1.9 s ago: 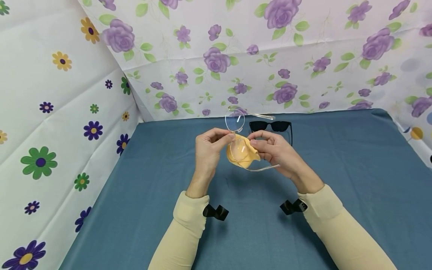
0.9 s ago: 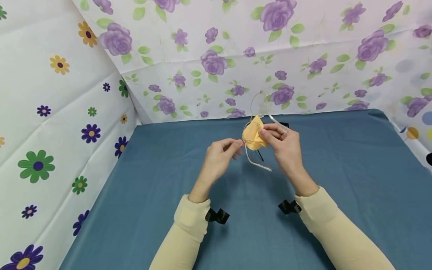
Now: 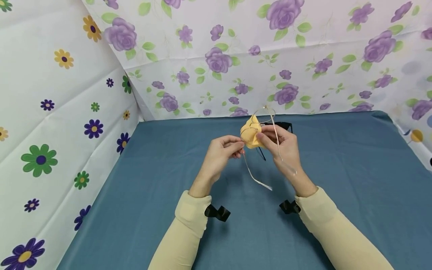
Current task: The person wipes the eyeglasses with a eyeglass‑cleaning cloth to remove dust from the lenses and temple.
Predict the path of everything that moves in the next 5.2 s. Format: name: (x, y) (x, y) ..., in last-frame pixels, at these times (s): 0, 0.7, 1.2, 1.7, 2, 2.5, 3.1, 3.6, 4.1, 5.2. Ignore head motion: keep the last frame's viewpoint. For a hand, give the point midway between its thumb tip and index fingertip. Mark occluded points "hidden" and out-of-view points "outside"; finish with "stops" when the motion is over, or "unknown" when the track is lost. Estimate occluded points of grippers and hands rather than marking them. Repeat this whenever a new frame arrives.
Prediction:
clear wire-frame eyeglasses: (255, 120) (251, 156) (252, 156) (256, 154) (253, 153) (253, 150) (251, 141) (244, 135) (232, 129) (220, 128)
yellow cleaning cloth: (251, 133) (254, 138) (248, 139) (251, 139) (255, 138) (270, 131) (278, 128) (283, 128) (288, 127) (296, 122)
left hand: (242, 142) (236, 135) (235, 137) (233, 135) (232, 135) (230, 134) (225, 133) (217, 131) (208, 128) (199, 132)
right hand: (253, 132) (255, 150) (254, 152) (257, 150) (258, 145) (269, 122) (279, 118) (282, 117) (286, 117) (295, 111)

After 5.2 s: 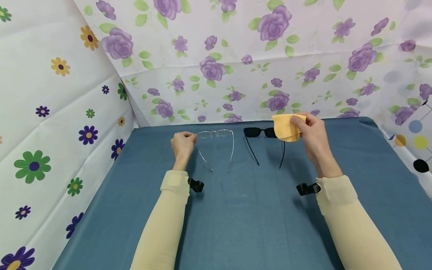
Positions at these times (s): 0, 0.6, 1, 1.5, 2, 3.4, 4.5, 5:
yellow cleaning cloth: (287, 127) (289, 126) (289, 127) (286, 125) (285, 123) (282, 123) (280, 119) (276, 119)
black sunglasses: (263, 132) (263, 132) (263, 132) (263, 132) (263, 132) (258, 129) (255, 132) (250, 135)
left hand: (193, 137) (195, 136) (193, 136) (226, 127) (241, 131) stops
right hand: (285, 117) (288, 117) (288, 117) (286, 115) (284, 114) (280, 113) (279, 109) (275, 110)

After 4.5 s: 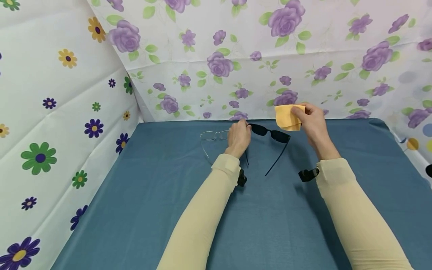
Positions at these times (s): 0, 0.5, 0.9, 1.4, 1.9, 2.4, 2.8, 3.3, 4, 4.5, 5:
yellow cleaning cloth: (288, 118) (284, 118) (282, 119) (279, 121) (276, 120) (272, 119) (265, 121) (260, 123) (256, 125) (251, 131) (252, 132)
black sunglasses: (269, 132) (270, 134) (269, 135) (266, 136) (268, 139) (265, 141) (260, 142) (255, 145) (256, 144) (251, 145) (251, 146)
left hand: (246, 126) (247, 126) (247, 127) (248, 126) (249, 124) (249, 123) (247, 123) (247, 120) (244, 120) (237, 118) (235, 119)
right hand: (287, 108) (283, 109) (281, 111) (277, 113) (273, 113) (269, 114) (261, 120) (253, 125) (250, 131) (247, 139) (249, 141)

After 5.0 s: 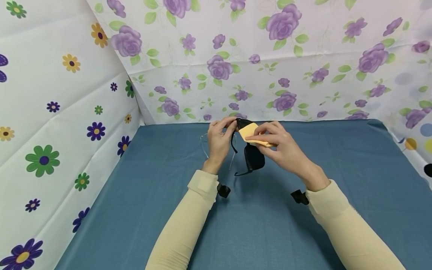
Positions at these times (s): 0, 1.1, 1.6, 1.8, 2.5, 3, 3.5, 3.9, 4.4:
yellow cleaning cloth: (252, 133) (249, 127) (248, 136) (247, 138) (253, 137) (255, 134) (259, 137) (255, 142) (250, 145)
black sunglasses: (251, 147) (251, 150) (248, 152) (247, 153) (244, 156) (249, 161) (245, 155) stops
left hand: (235, 120) (239, 125) (234, 125) (233, 126) (233, 129) (240, 131) (236, 127) stops
right hand: (249, 142) (247, 135) (245, 145) (246, 149) (252, 144) (254, 139) (258, 142) (254, 149) (247, 153)

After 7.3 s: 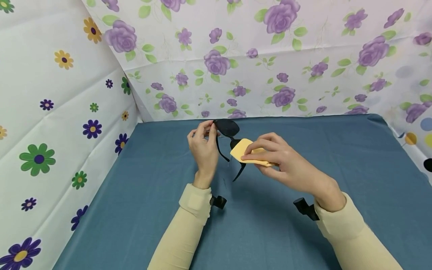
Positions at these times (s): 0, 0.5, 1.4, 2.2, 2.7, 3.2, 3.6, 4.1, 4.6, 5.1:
yellow cleaning cloth: (244, 152) (247, 153) (247, 151) (245, 153) (243, 154) (243, 155) (258, 148) (266, 149) (274, 151) (270, 149)
black sunglasses: (232, 139) (231, 139) (231, 142) (225, 138) (229, 137) (232, 136) (235, 131) (236, 130) (237, 133) (241, 131)
left hand: (212, 123) (212, 123) (213, 122) (208, 122) (210, 123) (210, 123) (209, 123) (210, 123) (216, 125) (224, 130)
right hand: (247, 162) (249, 161) (247, 156) (248, 160) (245, 162) (245, 163) (256, 156) (266, 157) (269, 148) (263, 145)

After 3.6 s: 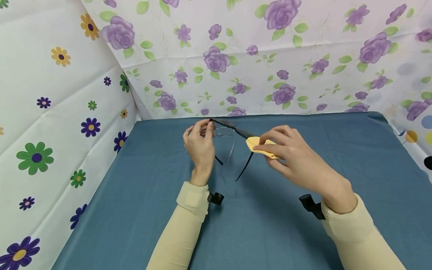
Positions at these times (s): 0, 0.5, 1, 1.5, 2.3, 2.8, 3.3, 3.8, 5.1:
yellow cleaning cloth: (258, 146) (266, 147) (274, 149) (270, 148) (263, 146) (259, 141) (259, 144) (261, 138) (287, 127)
black sunglasses: (235, 129) (236, 128) (237, 131) (240, 129) (243, 125) (243, 123) (241, 124) (240, 119) (261, 130)
left hand: (209, 121) (209, 121) (216, 123) (223, 128) (224, 128) (222, 129) (220, 128) (215, 126) (233, 125)
right hand: (256, 155) (266, 155) (269, 147) (263, 143) (260, 136) (260, 132) (255, 136) (269, 125) (286, 121)

